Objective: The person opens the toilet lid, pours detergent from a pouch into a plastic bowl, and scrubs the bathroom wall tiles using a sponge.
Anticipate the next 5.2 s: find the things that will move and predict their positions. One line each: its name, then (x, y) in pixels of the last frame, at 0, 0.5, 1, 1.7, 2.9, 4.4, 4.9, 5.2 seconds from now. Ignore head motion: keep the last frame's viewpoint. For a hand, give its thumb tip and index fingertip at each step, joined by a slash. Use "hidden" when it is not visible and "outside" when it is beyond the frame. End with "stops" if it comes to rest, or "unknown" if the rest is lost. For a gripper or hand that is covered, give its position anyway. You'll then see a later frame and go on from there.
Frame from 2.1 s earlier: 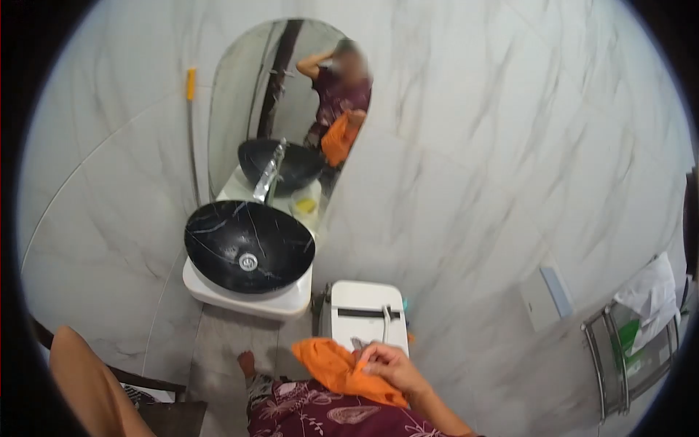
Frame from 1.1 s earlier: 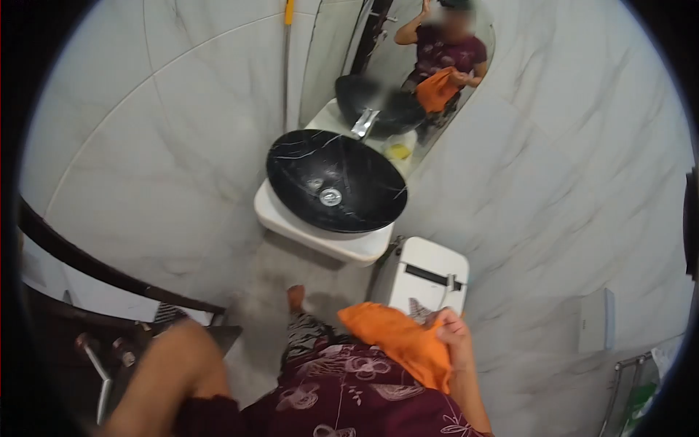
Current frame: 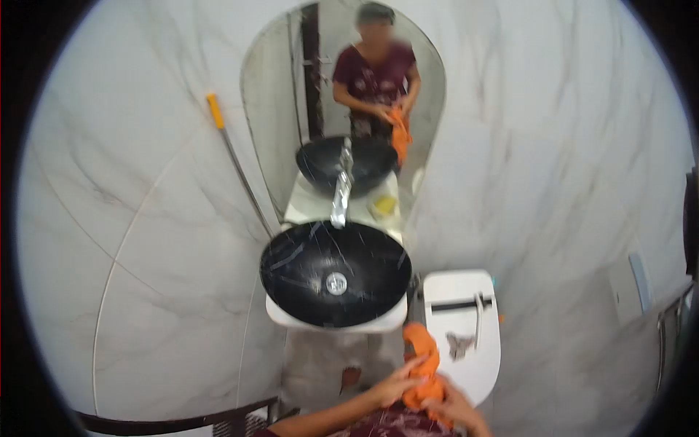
orange cloth: (423, 369) (378, 368) (435, 327) (418, 347) (519, 379) (437, 415) (451, 419) (461, 405)
small grey patterned rag: (460, 345) (460, 345) (460, 345) (460, 345) (460, 345) (462, 344) (451, 336) (423, 349)
left hand: (425, 377)/(427, 357) (380, 367)/(386, 369) (432, 338)/(437, 327) (409, 353)/(417, 346) (544, 356)/(547, 347) (452, 433)/(442, 408) (464, 431)/(451, 422) (481, 411)/(464, 397)
right hand: (428, 396)/(434, 372) (377, 376)/(380, 362) (428, 363)/(439, 349) (429, 351)/(427, 351) (529, 390)/(527, 384) (477, 367)/(476, 360) (469, 357)/(466, 344) (473, 417)/(462, 406)

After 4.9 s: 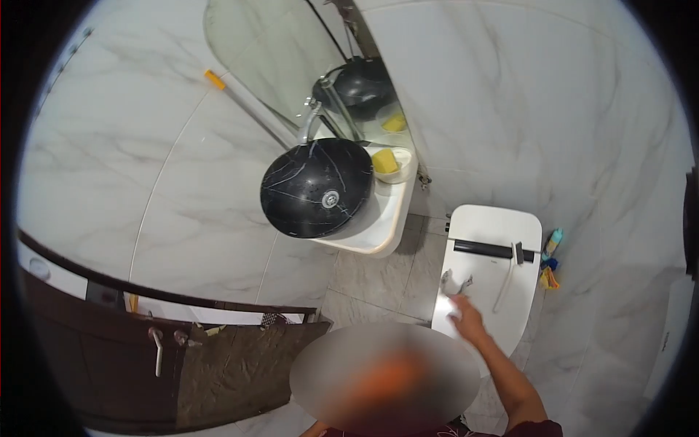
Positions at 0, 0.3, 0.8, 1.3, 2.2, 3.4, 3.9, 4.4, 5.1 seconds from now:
orange cloth: (388, 378) (375, 364) (291, 314) (240, 300) (273, 205) stops
small grey patterned rag: (455, 284) (411, 287) (328, 288) (255, 283) hidden hidden hidden hidden hidden
left hand: (377, 396)/(376, 379) (368, 381)/(365, 353) (291, 332)/(294, 309) (232, 316)/(237, 307) (270, 200)/(260, 192) (277, 310)/(280, 303) (300, 313)/(306, 309) (332, 300)/(331, 277) (375, 271)/(374, 241)
right hand: (450, 316)/(454, 299) (370, 384)/(375, 365) (283, 313)/(282, 301) (226, 296)/(225, 284) (274, 205)/(286, 192) (254, 302)/(251, 289) (346, 315)/(353, 298) (406, 363)/(415, 361) (490, 317)/(497, 309)

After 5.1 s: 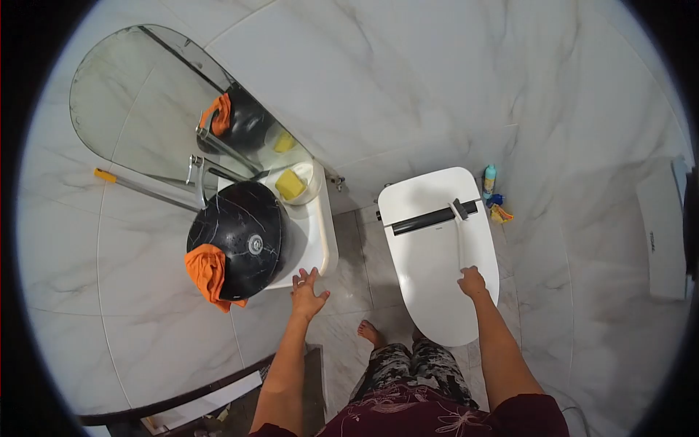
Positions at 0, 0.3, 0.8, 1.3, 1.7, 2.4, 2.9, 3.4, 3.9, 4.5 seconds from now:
white scrub brush: (460, 233) (460, 229) (456, 269) (456, 276) (458, 271) (472, 343) (502, 353) (484, 148) (475, 126) (471, 120)
white toilet lid: (448, 280) (448, 280) (448, 280) (448, 280) (448, 280) (450, 277) (463, 281) (427, 192) (409, 181) (408, 180)
clear plastic bowl: (297, 182) (297, 182) (297, 182) (297, 182) (297, 182) (297, 182) (297, 182) (297, 182) (297, 182) (318, 193)
yellow sponge: (289, 185) (289, 185) (289, 185) (289, 185) (289, 185) (289, 185) (289, 185) (289, 185) (289, 185) (309, 197)
left hand: (328, 295)/(313, 268) (328, 296)/(315, 268) (329, 297)/(314, 268) (329, 299)/(314, 268) (332, 307)/(317, 269) (335, 308)/(321, 268) (331, 308)/(315, 269) (331, 304)/(312, 269) (316, 218)/(319, 224) (323, 215)/(315, 208)
right hand: (459, 282)/(462, 272) (457, 277)/(458, 262) (449, 307)/(451, 297) (442, 343)/(445, 332) (456, 296)/(466, 291) (463, 337)/(463, 339) (481, 356)/(483, 357) (452, 157)/(457, 166) (441, 139)/(444, 149) (444, 141)/(444, 152)

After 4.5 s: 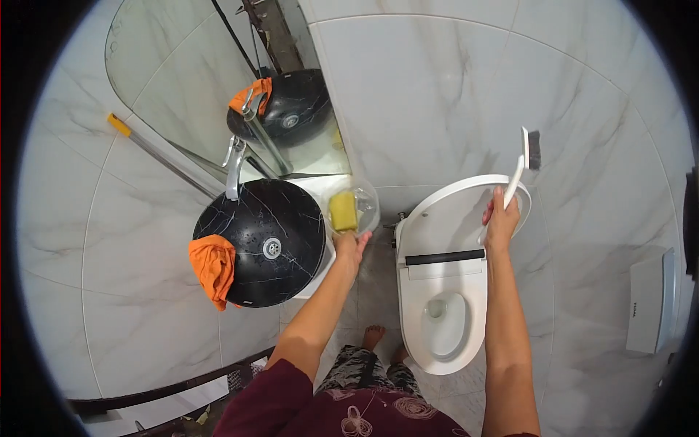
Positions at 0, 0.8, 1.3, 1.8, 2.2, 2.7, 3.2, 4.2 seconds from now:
white scrub brush: (518, 173) (389, 249) hidden hidden hidden hidden hidden hidden
white toilet lid: (459, 213) (380, 259) stops
clear plastic bowl: (352, 209) (319, 346) (251, 398) (237, 388) (220, 392) (220, 396) (237, 412) outside
yellow sponge: (343, 211) (313, 344) (249, 399) (234, 387) (206, 404) (224, 407) (230, 428) outside
left hand: (354, 230)/(344, 222) (317, 371)/(311, 360) (264, 418)/(257, 411) (248, 409)/(245, 400) (218, 409)/(223, 400) (221, 417)/(227, 408) (245, 436)/(253, 426) outside
right hand: (499, 187)/(494, 195) (391, 291)/(399, 272) (271, 266)/(270, 246) (227, 224)/(227, 190) (218, 398)/(198, 401) (225, 396)/(218, 398) (232, 425)/(229, 429) outside

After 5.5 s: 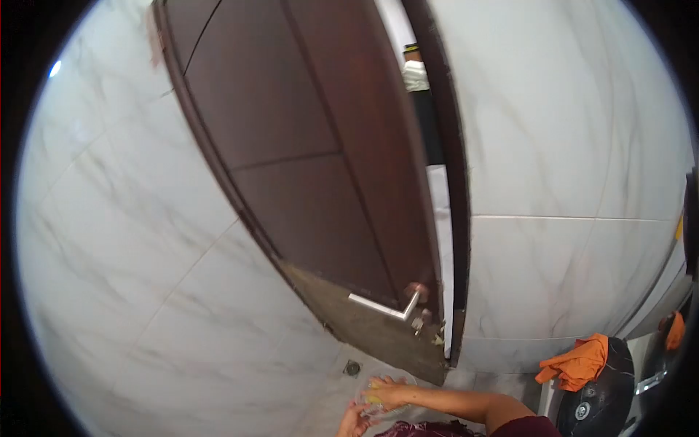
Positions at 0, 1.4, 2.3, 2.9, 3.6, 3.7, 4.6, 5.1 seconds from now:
clear plastic bowl: (374, 399) (479, 407) outside outside outside outside outside outside
yellow sponge: (375, 393) (483, 405) outside outside outside outside outside outside
left hand: (368, 405)/(362, 395) (462, 396)/(477, 384) outside outside outside outside outside outside
right hand: (385, 406)/(364, 394) (486, 424)/(490, 424) outside outside outside outside unknown

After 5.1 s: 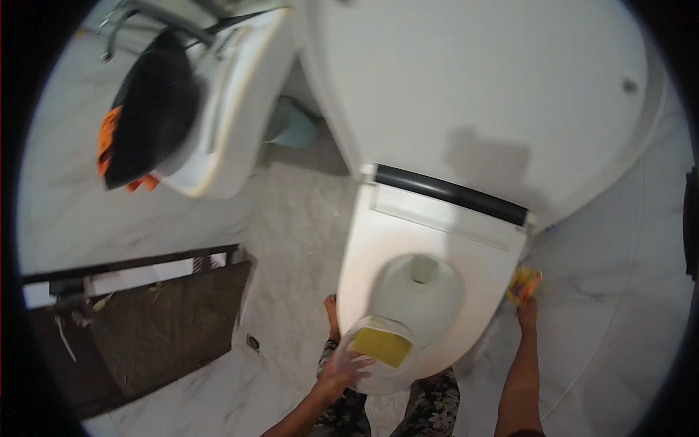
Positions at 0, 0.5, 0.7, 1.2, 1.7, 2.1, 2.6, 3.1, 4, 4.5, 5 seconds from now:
clear plastic bowl: (379, 354) (255, 328) (227, 309) (218, 301) (254, 267) (286, 251) (294, 245) stops
yellow sponge: (381, 345) (260, 319) (231, 300) (220, 292) (255, 260) (287, 248) (295, 239) stops
yellow detergent pouch: (524, 285) (429, 393) (380, 381) (322, 297) (316, 259) (316, 259) (316, 259) (316, 259) (316, 259) (318, 245) (295, 270)
left hand: (357, 375)/(353, 337) (251, 345)/(250, 308) (227, 328)/(225, 298) (221, 321)/(221, 301) (252, 283)/(252, 269) (283, 264)/(280, 259) (261, 281)/(263, 281) (213, 371)/(214, 370) (260, 292)/(265, 282) (249, 299)/(253, 286) (301, 253)/(316, 255)
right hand: (520, 304)/(520, 298) (421, 408)/(428, 400) (372, 398)/(379, 390) (308, 329)/(310, 312) (309, 343)/(312, 332) (290, 407)/(299, 405) (289, 409)/(293, 406) (271, 415)/(272, 409) (329, 293)/(348, 284) (328, 248)/(336, 246) (301, 276)/(307, 270)

